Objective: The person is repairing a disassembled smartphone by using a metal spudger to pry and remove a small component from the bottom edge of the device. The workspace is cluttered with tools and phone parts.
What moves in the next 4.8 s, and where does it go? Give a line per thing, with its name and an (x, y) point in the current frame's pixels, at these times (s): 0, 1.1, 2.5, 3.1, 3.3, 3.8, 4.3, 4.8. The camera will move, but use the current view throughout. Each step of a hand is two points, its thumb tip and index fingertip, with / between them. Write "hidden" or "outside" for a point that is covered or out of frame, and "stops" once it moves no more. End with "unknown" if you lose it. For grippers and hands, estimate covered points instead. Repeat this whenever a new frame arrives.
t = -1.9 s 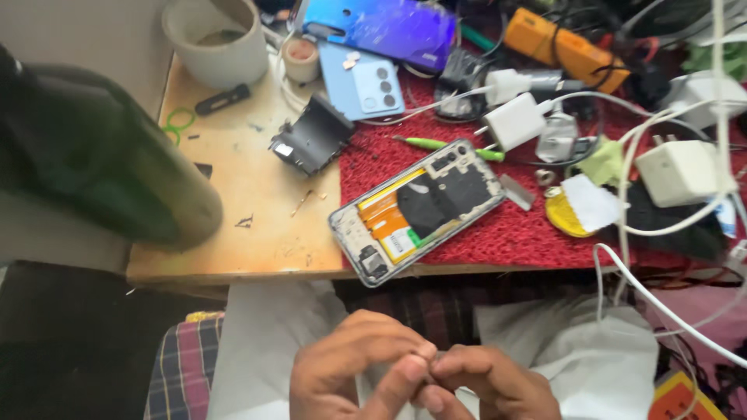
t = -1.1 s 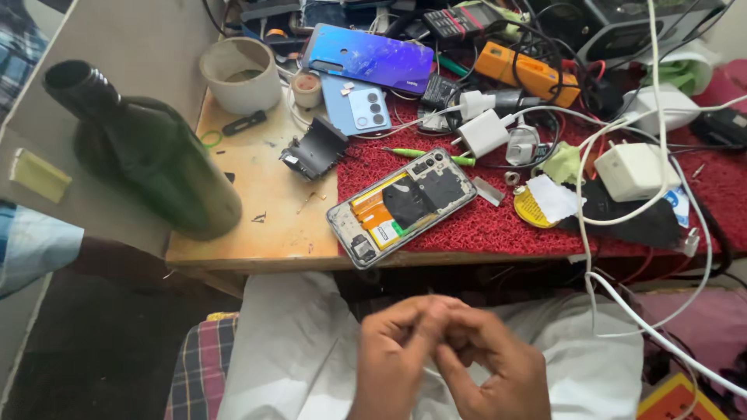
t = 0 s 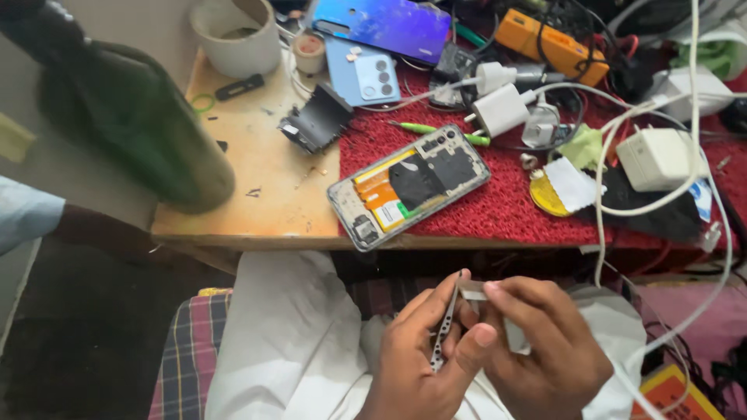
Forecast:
metal tweezers with perforated handle: (445, 327) hidden (537, 204) (523, 224) (520, 227) (521, 229) (517, 235) (516, 242)
small flat metal blade: (476, 291) (510, 281) (507, 190) stops
left hand: (483, 331)/(466, 280) (452, 304)/(462, 287) (455, 224)/(412, 154) (419, 236)/(423, 161) (420, 234)/(424, 161) (422, 234)/(425, 161) (430, 241)/(428, 165) (425, 239)/(426, 161)
right hand: (479, 313)/(497, 287) (517, 296)/(532, 287) (537, 217)/(535, 192) (537, 233)/(531, 216) (529, 237)/(525, 220) (524, 236)/(525, 226) (521, 243)/(528, 231) (530, 260)/(520, 238)

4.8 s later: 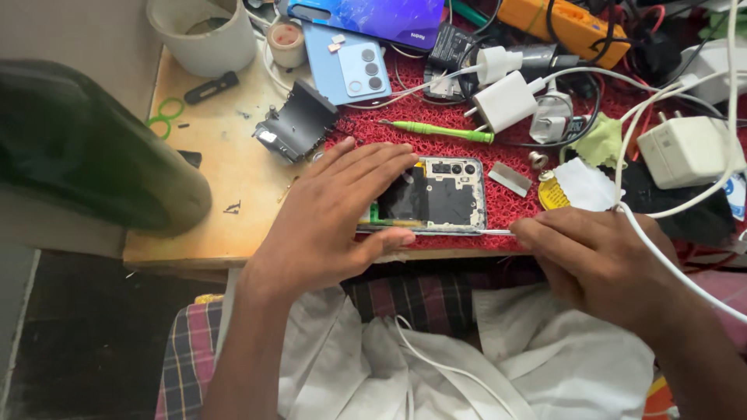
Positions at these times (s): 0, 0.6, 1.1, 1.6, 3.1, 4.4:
metal tweezers with perforated handle: (519, 233) (521, 247) (516, 257) (509, 268) (495, 271) (450, 325)
left hand: (413, 239)/(410, 150) (417, 240)/(417, 147) (418, 242)/(418, 148) (417, 240)/(417, 145) (411, 240)/(409, 149) (439, 302)/(454, 302)
right hand: (536, 253)/(523, 230) (509, 251)/(508, 234) (497, 263)/(507, 231) (488, 260)/(503, 249) (467, 263)/(487, 244) (446, 331)/(456, 322)

